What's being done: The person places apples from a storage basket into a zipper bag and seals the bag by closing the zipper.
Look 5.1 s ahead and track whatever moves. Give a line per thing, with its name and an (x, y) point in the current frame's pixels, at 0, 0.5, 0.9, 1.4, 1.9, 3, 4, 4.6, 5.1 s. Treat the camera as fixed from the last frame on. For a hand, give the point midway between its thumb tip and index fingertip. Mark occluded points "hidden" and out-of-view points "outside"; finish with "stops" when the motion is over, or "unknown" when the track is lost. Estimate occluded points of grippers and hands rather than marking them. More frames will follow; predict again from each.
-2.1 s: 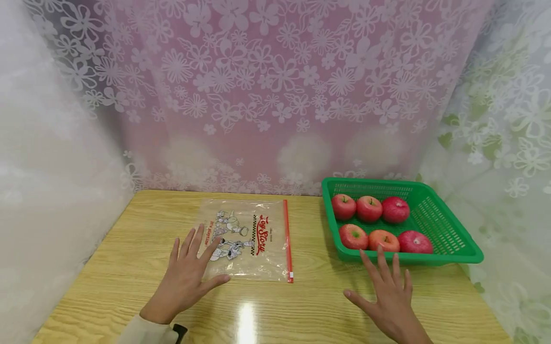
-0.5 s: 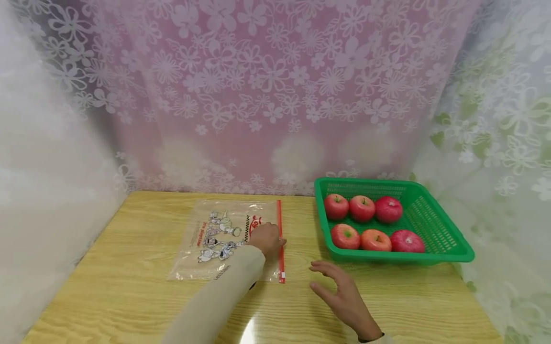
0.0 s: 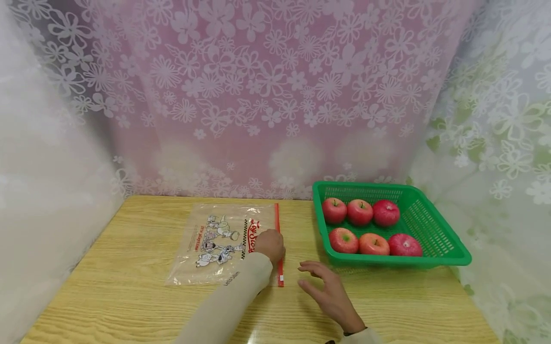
clear printed zipper bag with red seal: (229, 244) (227, 244) (225, 244) (223, 246) (220, 250) (230, 256) stops
left hand: (283, 245) (280, 235) (272, 232) (268, 236) (266, 236) (246, 219) (254, 223) (257, 226) (259, 227)
right hand: (304, 274) (299, 265) (294, 257) (287, 238) (281, 239) (286, 240) (286, 238) (283, 237) (283, 233)

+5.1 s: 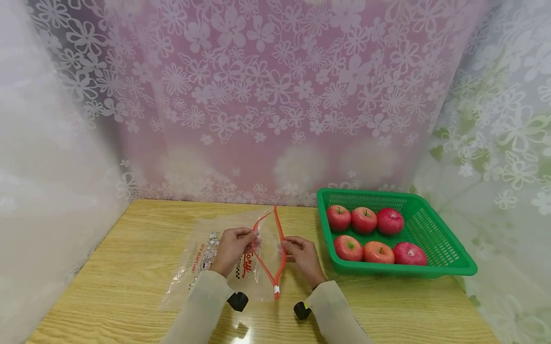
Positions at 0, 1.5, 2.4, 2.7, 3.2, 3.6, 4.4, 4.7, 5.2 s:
right hand: (288, 239) (367, 221) (414, 232) (416, 237) (414, 245) stops

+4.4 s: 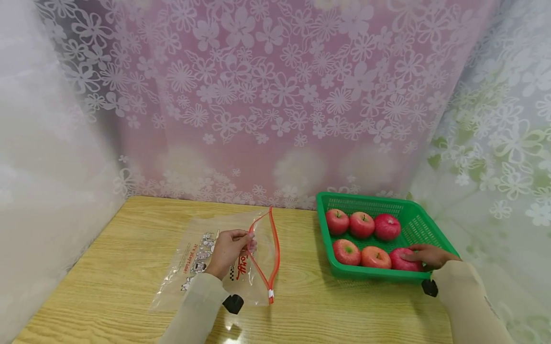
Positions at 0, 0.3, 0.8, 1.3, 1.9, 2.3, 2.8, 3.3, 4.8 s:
deep pink-red apple: (405, 261) (406, 260) (406, 260) (406, 259) (407, 252) (400, 244) (372, 236) (338, 238) (280, 252)
right hand: (409, 252) (410, 251) (411, 251) (413, 248) (414, 241) (408, 234) (378, 225) (343, 224) (283, 240)

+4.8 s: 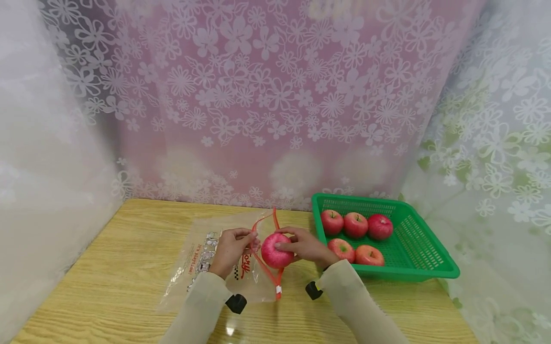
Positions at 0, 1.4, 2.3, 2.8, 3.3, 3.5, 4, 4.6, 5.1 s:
deep pink-red apple: (277, 250) (243, 263) stops
right hand: (280, 239) (287, 236) (314, 228) (332, 224) (346, 224) (351, 226) (365, 229) (374, 236) (375, 242)

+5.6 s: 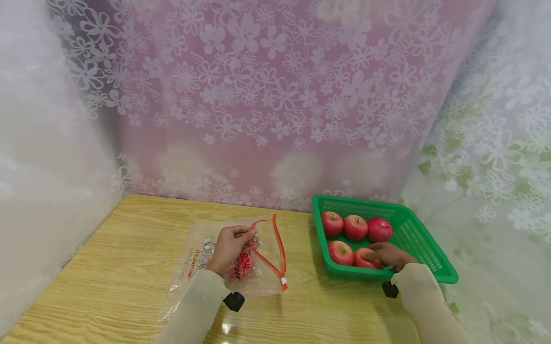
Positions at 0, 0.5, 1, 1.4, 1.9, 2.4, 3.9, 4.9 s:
orange-red apple: (368, 259) (366, 259) (367, 259) (367, 258) (367, 259) (369, 257) (346, 244) (303, 246)
right hand: (371, 250) (371, 251) (371, 252) (372, 251) (373, 251) (374, 248) (354, 228) (310, 232)

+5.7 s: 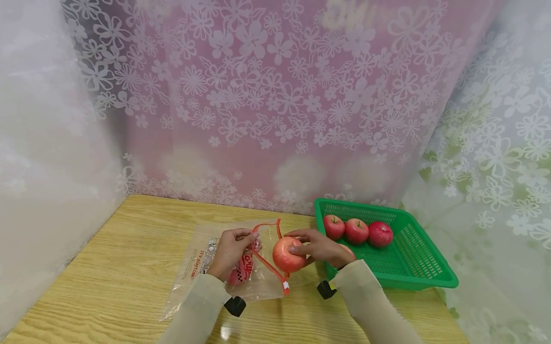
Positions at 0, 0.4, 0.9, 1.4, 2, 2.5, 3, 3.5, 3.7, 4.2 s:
orange-red apple: (289, 254) (284, 256) (280, 262) (260, 268) (254, 266) stops
right hand: (292, 243) (287, 244) (282, 250) (288, 245) (300, 240) (306, 239) (306, 242) (302, 246) (300, 247) (294, 252)

